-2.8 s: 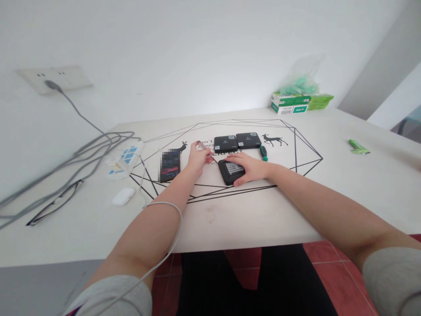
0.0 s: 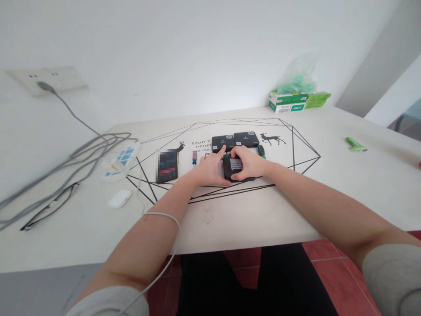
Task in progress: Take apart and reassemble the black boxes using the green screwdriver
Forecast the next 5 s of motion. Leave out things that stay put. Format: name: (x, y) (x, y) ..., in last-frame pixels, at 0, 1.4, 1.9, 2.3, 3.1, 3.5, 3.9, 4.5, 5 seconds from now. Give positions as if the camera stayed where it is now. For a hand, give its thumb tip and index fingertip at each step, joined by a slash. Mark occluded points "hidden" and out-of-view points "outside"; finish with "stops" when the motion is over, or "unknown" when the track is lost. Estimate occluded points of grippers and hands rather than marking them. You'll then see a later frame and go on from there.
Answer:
black box cover with metal plate: (236, 166) (235, 162) (233, 163) (241, 180) (242, 188) stops
black box shell: (234, 170) (233, 167) stops
left hand: (231, 185)/(226, 147) (234, 166)/(229, 162) (240, 176)/(236, 160) (240, 201)/(241, 167) (243, 196)/(239, 175) (217, 161)/(220, 159) (213, 162)/(220, 156) (214, 162)/(220, 160) (216, 165)/(221, 160)
right hand: (233, 178)/(233, 159) (246, 155)/(237, 145) (244, 162)/(236, 148) (249, 144)/(252, 141) (243, 154)/(246, 155) (241, 156)/(240, 156) (228, 166)/(223, 163) (224, 165)/(222, 164) (224, 163)/(223, 162)

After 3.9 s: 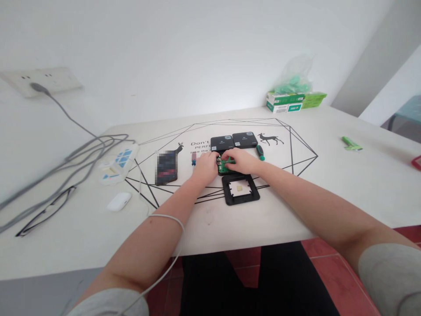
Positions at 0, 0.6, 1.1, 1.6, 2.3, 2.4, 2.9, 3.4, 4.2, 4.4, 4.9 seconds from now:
green circuit board: (231, 165) (231, 166) (230, 163) (232, 159) (239, 161) (237, 162) (237, 158) (252, 148) (252, 157) stops
left hand: (212, 163)/(219, 157) (213, 163)/(219, 160) (216, 165)/(220, 161) (218, 159)/(223, 155) (223, 157)/(228, 157) (224, 157)/(227, 157) (222, 155)/(227, 155) (222, 164)/(221, 152) (228, 168)/(223, 154) stops
right hand: (227, 166)/(222, 163) (223, 166)/(221, 164) (223, 163)/(223, 162) (222, 156)/(222, 158) (255, 146)/(261, 143) (257, 150)/(261, 147) (245, 143)/(247, 148) (255, 141)/(253, 138) (256, 147)/(258, 150) (257, 146)/(259, 148) (264, 150)/(267, 146)

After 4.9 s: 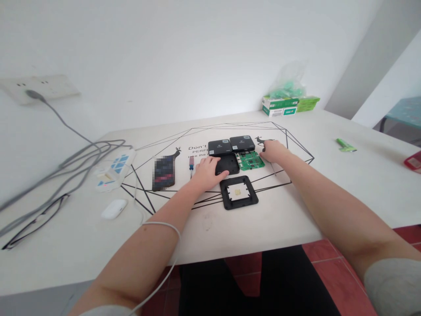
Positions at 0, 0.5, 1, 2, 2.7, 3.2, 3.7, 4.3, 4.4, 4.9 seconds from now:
green and black screwdriver: (266, 158) (249, 148) (243, 156) (237, 159) (237, 160) (236, 159) (234, 161) (239, 160) (239, 159) (243, 159)
left hand: (227, 171)/(221, 160) (229, 171)/(222, 161) (233, 202)/(227, 188) (239, 203)/(232, 191) (242, 200)/(243, 175) stops
right hand: (262, 153)/(264, 149) (245, 145)/(248, 137) (234, 160)/(237, 144) (230, 166)/(235, 147) (231, 165)/(236, 146) (228, 164)/(237, 146) (233, 157)/(229, 146) (242, 149)/(237, 143) (241, 150)/(239, 144) (239, 152)/(240, 145)

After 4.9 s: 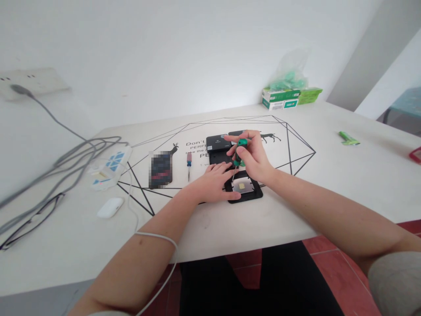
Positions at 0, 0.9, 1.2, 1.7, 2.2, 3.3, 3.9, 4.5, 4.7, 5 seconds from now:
left hand: (242, 197)/(241, 171) (241, 197)/(242, 170) (242, 197)/(240, 171) (242, 197)/(240, 171) (242, 197)/(241, 171) (241, 197)/(240, 172) (242, 197)/(240, 171) (241, 197)/(239, 172) (242, 194)/(240, 171) (234, 182)/(240, 172)
right hand: (237, 148)/(238, 140) (231, 154)/(239, 143) (237, 147)/(239, 139) (245, 142)/(238, 139) (234, 149)/(241, 139) (239, 150)/(236, 138) (243, 149)/(234, 139) (239, 148)/(235, 137) (242, 146)/(232, 137) (236, 151)/(232, 139)

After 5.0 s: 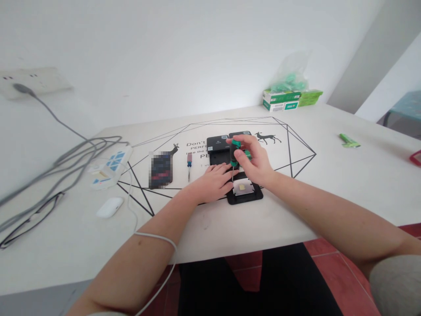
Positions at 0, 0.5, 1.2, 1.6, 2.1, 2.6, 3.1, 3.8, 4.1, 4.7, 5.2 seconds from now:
green and black screwdriver: (234, 157) (239, 157) (247, 144) (237, 157) (236, 160) (236, 160) (234, 167) (236, 167) (238, 168) stops
left hand: (234, 183)/(240, 173) (235, 180)/(234, 183) (224, 168)/(223, 169) (210, 162)/(211, 163) (206, 163)/(207, 164) (204, 165)/(204, 165) (215, 160)/(219, 161) (231, 188)/(237, 190) (230, 191)/(237, 189) stops
right hand: (236, 152)/(233, 140) (238, 153)/(234, 138) (240, 148)/(250, 124) (230, 159)/(229, 139) (228, 162)/(227, 142) (228, 163)/(227, 142) (228, 164)/(224, 154) (238, 149)/(232, 152) (238, 154)/(234, 154) (239, 145)/(233, 150) (240, 146)/(236, 149)

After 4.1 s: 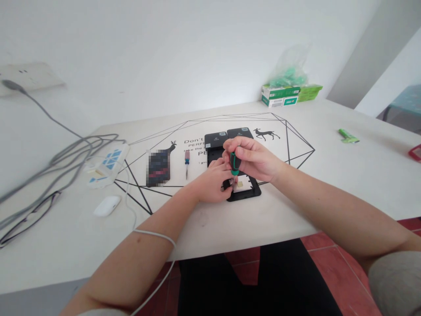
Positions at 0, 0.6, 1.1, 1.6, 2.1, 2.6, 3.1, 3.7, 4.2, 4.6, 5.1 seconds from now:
right hand: (235, 150)/(231, 151) (236, 142)/(230, 147) (236, 142)/(233, 145) (235, 139)/(229, 141) (236, 143)/(232, 144) (237, 142)/(234, 142) (236, 146)/(235, 143) (236, 143)/(233, 142) (236, 140)/(232, 140) (237, 137)/(229, 137) (236, 140)/(229, 136)

